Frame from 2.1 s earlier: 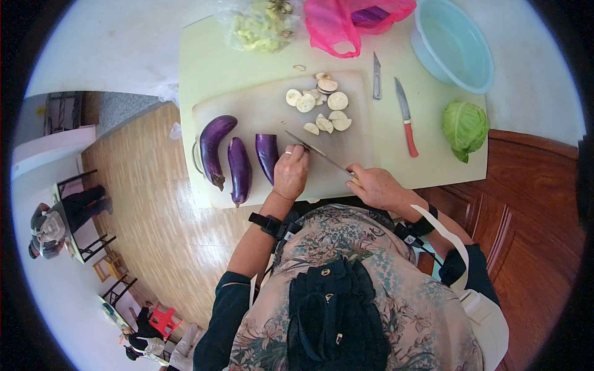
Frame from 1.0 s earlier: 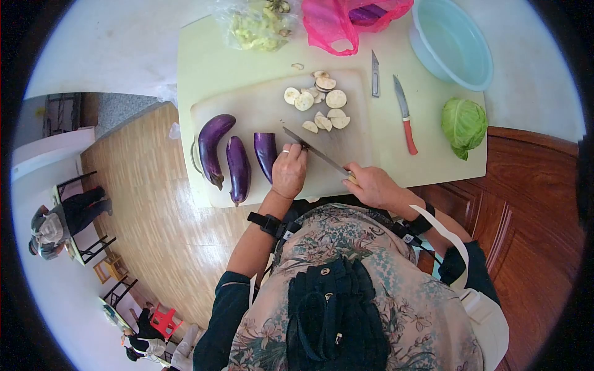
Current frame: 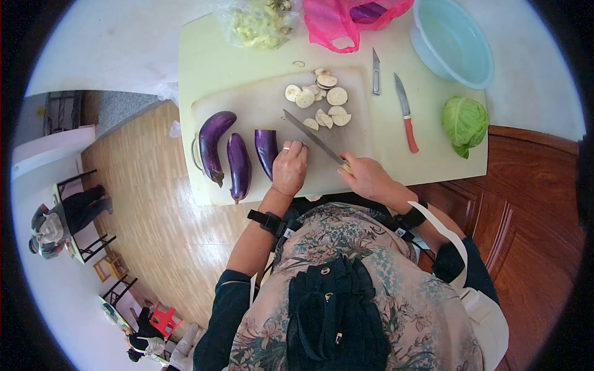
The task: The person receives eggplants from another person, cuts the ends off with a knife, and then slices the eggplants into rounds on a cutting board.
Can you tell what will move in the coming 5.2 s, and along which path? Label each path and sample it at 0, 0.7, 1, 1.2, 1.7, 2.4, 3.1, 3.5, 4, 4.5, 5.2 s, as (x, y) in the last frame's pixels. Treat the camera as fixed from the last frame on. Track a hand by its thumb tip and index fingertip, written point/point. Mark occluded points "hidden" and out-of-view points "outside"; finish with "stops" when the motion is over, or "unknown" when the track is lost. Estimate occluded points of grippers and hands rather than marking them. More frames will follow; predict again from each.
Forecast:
large kitchen knife: (319, 143) (320, 151) (317, 148) (324, 142) (324, 158) (335, 143) (345, 147) (349, 135) (346, 137) (327, 139) (317, 142)
purple eggplant with cut end: (266, 152) (266, 152) (266, 152) (266, 152) (264, 151) (266, 130) (254, 65) (257, 69) stops
round eggplant slices stacked together: (299, 96) (299, 96) (299, 96) (299, 96) (299, 96) (299, 96) (299, 96) (303, 98) (282, 118) (290, 136) (292, 137)
left hand: (303, 158)/(305, 151) (303, 157)/(303, 155) (303, 158)/(303, 155) (307, 158)/(310, 150) (274, 153)/(265, 136) (270, 136)/(258, 102) (270, 81)/(281, 62) (306, 103)/(298, 88) (287, 120)/(280, 112) (290, 147)/(289, 135) (295, 150)/(293, 139)
right hand: (340, 171)/(343, 159) (343, 177)/(346, 165) (340, 175)/(342, 161) (345, 171)/(348, 159) (350, 181)/(351, 170) (360, 173)/(362, 161) (361, 178)/(364, 165) (369, 169)/(372, 155) (368, 166)/(370, 153) (351, 164)/(352, 152) (342, 169)/(344, 155)

